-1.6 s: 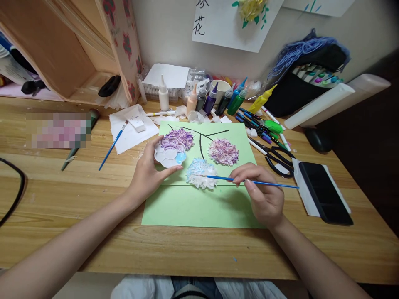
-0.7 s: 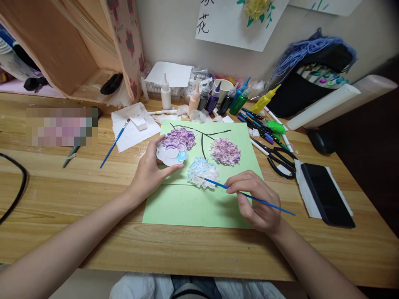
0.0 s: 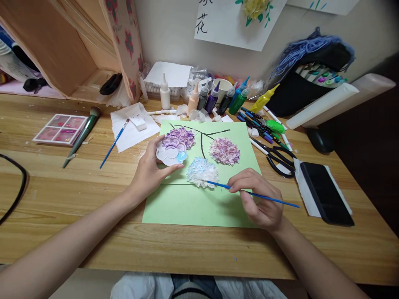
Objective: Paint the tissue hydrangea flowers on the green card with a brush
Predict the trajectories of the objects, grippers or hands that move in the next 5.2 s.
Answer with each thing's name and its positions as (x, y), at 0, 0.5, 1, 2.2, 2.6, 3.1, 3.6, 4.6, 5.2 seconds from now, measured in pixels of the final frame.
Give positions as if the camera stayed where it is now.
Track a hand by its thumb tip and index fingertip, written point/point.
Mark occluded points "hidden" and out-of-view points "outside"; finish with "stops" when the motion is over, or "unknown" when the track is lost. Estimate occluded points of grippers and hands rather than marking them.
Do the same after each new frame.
blue paintbrush: (249, 193) (248, 188) (234, 182) (246, 187) (247, 185) (248, 184) (244, 185) (245, 185) (248, 183)
white flower-shaped paint palette: (171, 153) (171, 153) (178, 159) stops
left hand: (181, 163)/(167, 136) (181, 164)/(167, 136) (186, 176)/(177, 138) (184, 171)/(174, 138) stops
right hand: (239, 189)/(230, 194) (241, 185)/(232, 191) (232, 183)/(220, 183) (243, 183)/(235, 190) (243, 182)/(235, 189) (243, 181)/(235, 188) (240, 184)/(232, 189) (241, 182)/(232, 190) (244, 179)/(235, 187)

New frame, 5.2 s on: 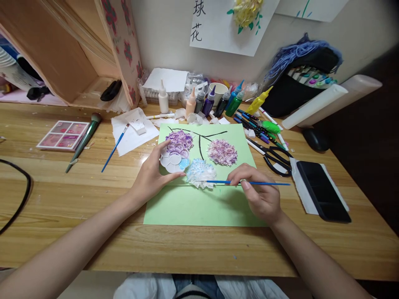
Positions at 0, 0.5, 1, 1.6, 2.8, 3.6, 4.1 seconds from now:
blue paintbrush: (244, 183) (233, 177) (227, 178) (241, 191) (239, 193) (237, 191) (241, 194)
right hand: (240, 179)/(232, 187) (232, 178)/(224, 178) (225, 180)/(218, 179) (235, 189)/(226, 194) (233, 189)/(224, 196) (233, 189)/(224, 195) (238, 190)/(227, 197)

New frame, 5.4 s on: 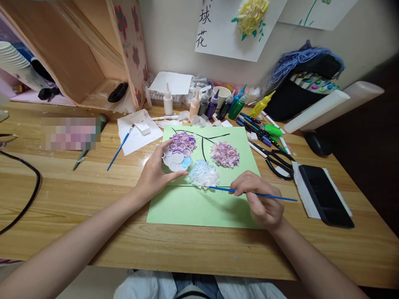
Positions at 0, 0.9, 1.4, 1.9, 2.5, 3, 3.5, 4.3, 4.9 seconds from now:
blue paintbrush: (249, 194) (247, 189) (244, 189) (234, 181) (237, 180) (237, 182) (251, 182) (250, 187) (251, 185)
left hand: (186, 172)/(175, 141) (187, 172)/(175, 140) (187, 173)/(176, 140) (190, 179)/(181, 142) (190, 181)/(182, 143) (190, 181)/(181, 143) (184, 168)/(171, 140) (183, 165)/(169, 140) (183, 164)/(170, 140)
right hand: (243, 189)/(234, 197) (245, 185)/(235, 194) (246, 184)/(235, 194) (234, 183)/(224, 182) (236, 182)/(225, 182) (236, 183)/(226, 183) (252, 181)/(241, 184) (246, 185)/(240, 194) (247, 183)/(240, 192)

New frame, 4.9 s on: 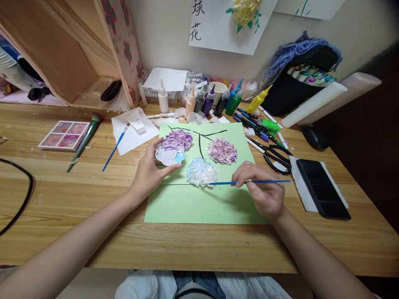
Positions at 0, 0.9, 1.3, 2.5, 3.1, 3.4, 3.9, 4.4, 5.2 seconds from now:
blue paintbrush: (248, 182) (246, 181) (243, 183) (230, 175) (200, 156) (212, 156) (174, 132) (152, 117) (120, 106)
white flower-shaped paint palette: (170, 153) (170, 153) (170, 153) (149, 151) (141, 155) stops
green card with tissue hydrangeas: (203, 154) (203, 154) (203, 154) (203, 154) (203, 154) (203, 154) (203, 154) (202, 152) (231, 167)
left hand: (180, 163)/(165, 139) (180, 163)/(165, 139) (180, 163)/(166, 139) (160, 158)/(143, 141) (214, 180)/(211, 192) (223, 174)/(214, 190) (186, 150)/(182, 163) (169, 136)/(170, 152) (142, 123)/(148, 139)
right hand: (244, 180)/(237, 189) (245, 178)/(237, 187) (244, 180)/(236, 190) (232, 186)/(217, 180) (191, 201)/(195, 161) (212, 202)/(210, 158) (256, 138)/(250, 137) (238, 129)/(240, 132) (282, 146)/(283, 150)

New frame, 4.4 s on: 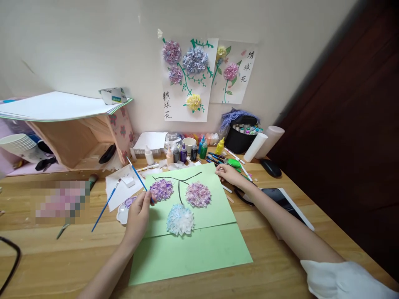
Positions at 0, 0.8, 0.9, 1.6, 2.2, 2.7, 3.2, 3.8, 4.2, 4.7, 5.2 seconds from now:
blue paintbrush: (140, 178) (118, 175) (115, 175) (157, 180) (81, 210) (103, 202) (133, 187) (143, 180) stops
green card with tissue hydrangeas: (183, 197) (205, 208) (210, 200) (217, 198) (151, 227) (163, 221) (179, 206) (184, 199) (181, 204) stops
thin wooden stick: hidden hidden hidden hidden hidden hidden hidden hidden (213, 235) (201, 248) (196, 247)
left hand: (152, 191)/(154, 203) (132, 185)/(137, 195) (129, 184)/(134, 193) (165, 196)/(167, 210) (97, 236)/(105, 236) (113, 228)/(118, 233) (142, 210)/(144, 215) (152, 199)/(156, 204) stops
right hand: (211, 172)/(214, 173) (240, 184)/(246, 186) (244, 180)/(250, 181) (255, 178)/(256, 177) (197, 189)/(199, 191) (211, 197)/(202, 194) (221, 189)/(215, 188) (234, 184)/(232, 185) (225, 238)/(227, 246) (209, 249)/(209, 261) (209, 253)/(211, 270)

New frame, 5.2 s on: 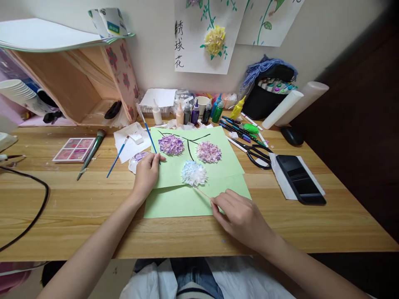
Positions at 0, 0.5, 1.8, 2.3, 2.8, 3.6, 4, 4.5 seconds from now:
blue paintbrush: (150, 136) (150, 136) (151, 137) (152, 137) (153, 138) (179, 147) (203, 150) (225, 151)
thin wooden stick: (204, 195) (202, 192) (197, 176) (210, 183) hidden hidden hidden hidden
left hand: (159, 154)/(164, 161) (159, 154)/(165, 161) (160, 156)/(166, 162) (161, 157)/(167, 162) (160, 156)/(165, 163) (175, 170)/(180, 172) (127, 154)/(129, 160) (137, 148)/(136, 154)
right hand: (216, 201)/(217, 213) (211, 197)/(213, 208) (208, 171)/(206, 177) (223, 180)/(224, 187) (251, 149)/(246, 144) (185, 168)/(170, 164) (204, 155)/(197, 152) (227, 156)/(220, 152)

